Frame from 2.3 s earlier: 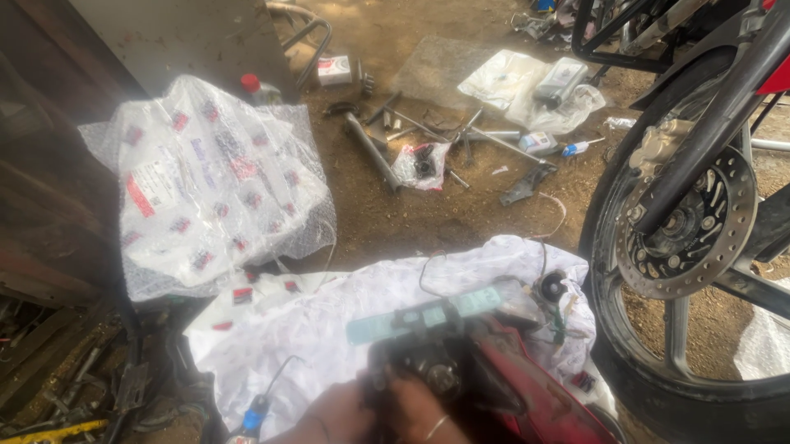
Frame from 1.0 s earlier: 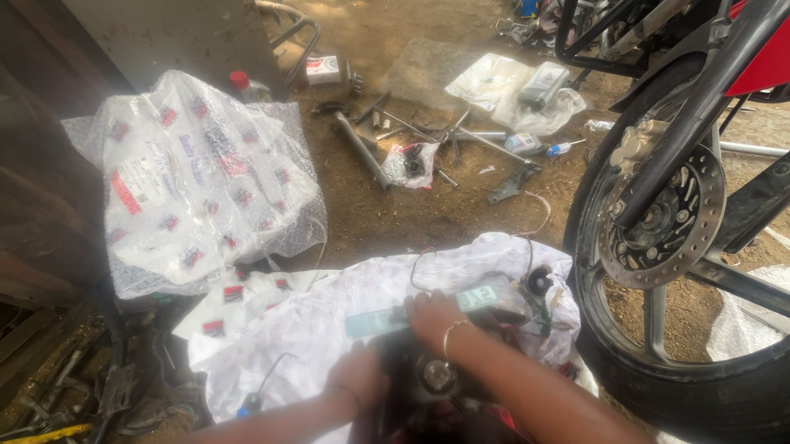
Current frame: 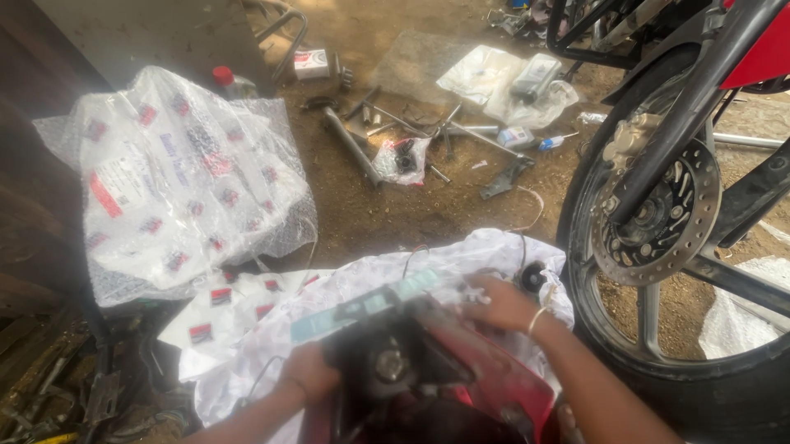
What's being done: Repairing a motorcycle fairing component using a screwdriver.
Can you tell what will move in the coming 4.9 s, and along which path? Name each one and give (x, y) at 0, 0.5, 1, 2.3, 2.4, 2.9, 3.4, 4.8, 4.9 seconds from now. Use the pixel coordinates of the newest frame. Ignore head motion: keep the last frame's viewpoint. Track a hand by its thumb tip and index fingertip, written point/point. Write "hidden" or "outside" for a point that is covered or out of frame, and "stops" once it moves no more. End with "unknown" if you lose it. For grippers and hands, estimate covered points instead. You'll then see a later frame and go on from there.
red and black motorcycle fairing with number plate: (420, 376) (411, 381) (387, 389) (389, 369) (391, 369) (370, 380) stops
screwdriver with green handle and yellow shaft: hidden hidden hidden hidden (540, 343) (421, 305) (315, 288) (395, 311) (390, 319)
left hand: (333, 369)/(328, 363) (327, 357)/(318, 353) (293, 364)/(285, 362) (316, 354)/(294, 357) (357, 336)/(342, 325) (396, 327)/(397, 297) (320, 308)/(310, 298) (391, 325)/(376, 315) (393, 330)/(390, 307)
right hand: (460, 309)/(465, 272) (454, 325)/(462, 319) (508, 268)/(511, 270) (540, 342)/(546, 338) (576, 360)/(564, 351) (437, 314)/(435, 298) (518, 201)/(510, 217) (405, 293)/(403, 309) (400, 302)/(393, 310)

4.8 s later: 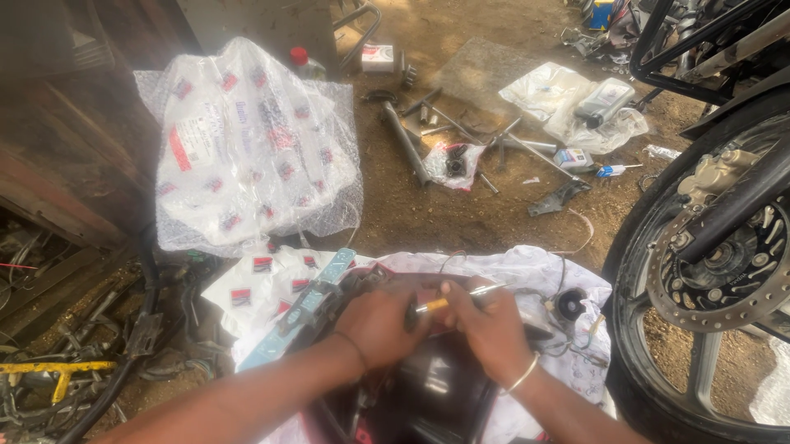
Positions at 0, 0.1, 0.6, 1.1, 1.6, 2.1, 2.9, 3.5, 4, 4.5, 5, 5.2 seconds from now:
red and black motorcycle fairing with number plate: (401, 364) (401, 364) (401, 364) (401, 358) (400, 359) (406, 361) (413, 356) (410, 351) stops
screwdriver with green handle and yellow shaft: (434, 305) (430, 310) (427, 315) (443, 328) (425, 373) (423, 376) (413, 387) (412, 375) (410, 372) (418, 363) (424, 360) (426, 361)
left hand: (429, 317)/(414, 305) (433, 321)/(431, 299) (438, 320)/(437, 313) (363, 327)/(363, 313) (342, 290)/(310, 292) (345, 305)/(311, 328) (350, 330)/(317, 356) (348, 326)/(313, 349) (344, 327)/(316, 354) (345, 329)/(316, 359) (346, 325)/(314, 350) (348, 326)/(314, 346)
right hand: (447, 288)/(442, 304) (443, 296)/(433, 303) (435, 297)/(439, 317) (439, 357)/(439, 356) (438, 392)/(443, 388) (437, 394)/(426, 384) (415, 398)/(407, 393) (412, 391)/(407, 392) (410, 389)/(411, 371) (428, 394)/(425, 357) (431, 369)/(441, 375) (433, 364)/(442, 378)

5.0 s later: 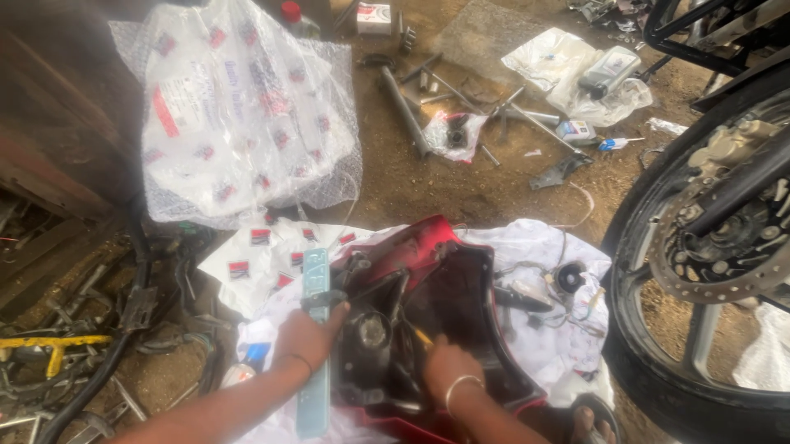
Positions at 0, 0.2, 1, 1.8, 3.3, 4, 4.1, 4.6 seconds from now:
screwdriver with green handle and yellow shaft: (423, 338) (424, 338) (407, 347) (414, 337) (413, 309) (475, 316) (476, 329) (446, 349)
left hand: (345, 304)/(312, 329) (348, 305)/(313, 325) (342, 312)/(309, 324) (342, 307)/(305, 326) (344, 302)/(311, 318) (342, 302)/(308, 319) (344, 305)/(311, 320) (344, 298)/(309, 311)
right hand: (430, 347)/(440, 353) (431, 342)/(440, 355) (412, 350)/(406, 367) (418, 353)/(423, 353) (417, 312)/(407, 329) (487, 336)/(473, 309) (489, 345)/(477, 321) (479, 359)/(450, 344)

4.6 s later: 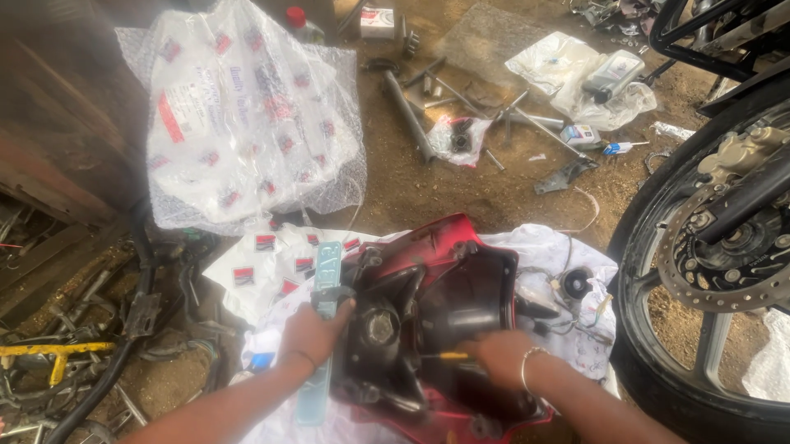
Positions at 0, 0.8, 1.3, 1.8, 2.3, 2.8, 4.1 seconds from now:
red and black motorcycle fairing with number plate: (422, 327) (424, 351) (432, 353) (434, 356) (434, 357) (443, 363) (441, 369)
screwdriver with green handle and yellow shaft: (454, 355) (440, 352) (444, 360) (434, 365) (428, 369) (441, 393) hidden
left hand: (352, 303)/(316, 316) (375, 304)/(342, 287) (404, 305)/(373, 277) (408, 300)/(379, 269) (416, 304)/(391, 270) (425, 315)/(404, 281) (420, 313)/(392, 280)
right hand: (488, 365)/(458, 350) (469, 357)/(450, 352) (462, 370)/(451, 360) (464, 368)/(449, 358) (459, 380)/(440, 360) (459, 405)/(440, 395) (496, 438)/(497, 434)

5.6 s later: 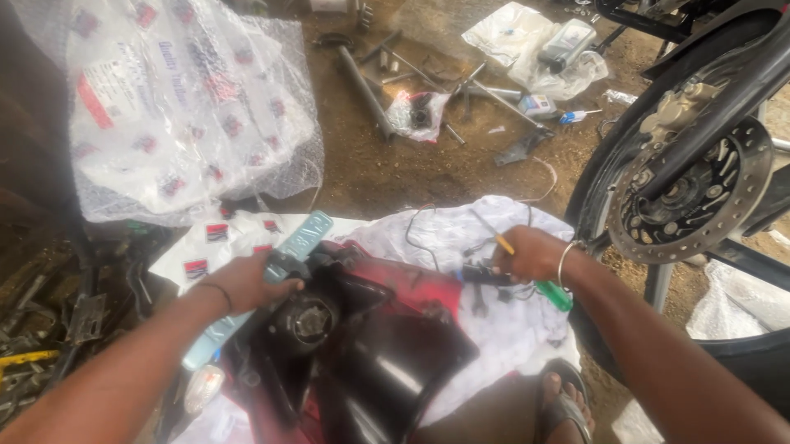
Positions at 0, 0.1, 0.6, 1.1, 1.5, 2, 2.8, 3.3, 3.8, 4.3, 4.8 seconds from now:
red and black motorcycle fairing with number plate: (346, 343) (344, 341) (348, 342) (365, 342) (360, 333) (354, 328) stops
screwdriver with green handle and yellow shaft: (509, 249) (518, 261) (511, 282) (552, 222) (423, 339) (396, 302) (380, 237) (395, 231) (397, 237) (418, 264) (419, 276)
left hand: (302, 286)/(283, 262) (297, 286)/(288, 272) (296, 288)/(288, 275) (316, 276)/(274, 262) (311, 283)/(270, 287) (375, 269)/(350, 229) (376, 210)/(389, 213) (393, 210)/(406, 217) (351, 176)/(378, 175) (380, 193)/(396, 212) (385, 209)/(399, 226)
right hand: (504, 274)/(502, 274) (504, 277)/(508, 283) (500, 290)/(497, 288) (544, 198)/(543, 191) (437, 356)/(428, 334) (432, 323)/(410, 307) (409, 277)/(399, 261) (439, 260)/(408, 264) (421, 282)/(414, 261) (454, 289)/(422, 308) (447, 279)/(419, 293)

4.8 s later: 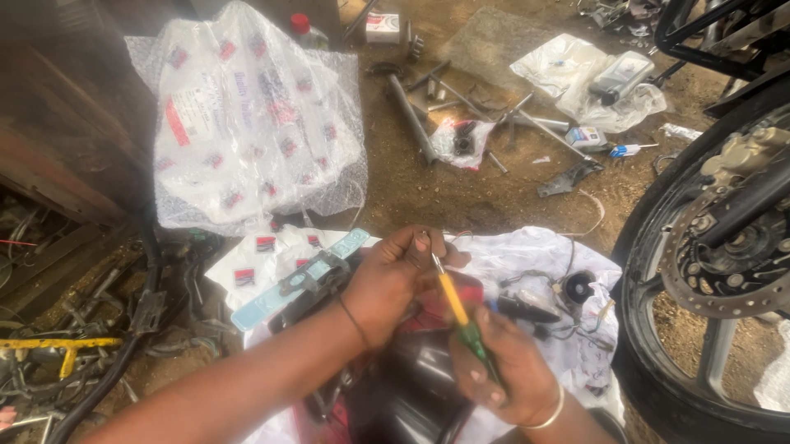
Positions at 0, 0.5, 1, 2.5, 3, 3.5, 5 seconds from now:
screwdriver with green handle and yellow shaft: (456, 305) (455, 289) (435, 322) (435, 345) (427, 369) (419, 373) (439, 352)
left hand: (427, 236)/(440, 254) (411, 295)/(416, 310) (396, 392)/(409, 353) (447, 326)/(432, 321) (447, 363)/(446, 348) (442, 340)/(449, 337) (418, 303)/(429, 261)
right hand: (484, 311)/(455, 323) (503, 283)/(498, 271) (450, 330)/(452, 312) (412, 400)/(407, 371) (414, 399)/(433, 365) (412, 381)/(431, 361) (435, 370)/(431, 354)

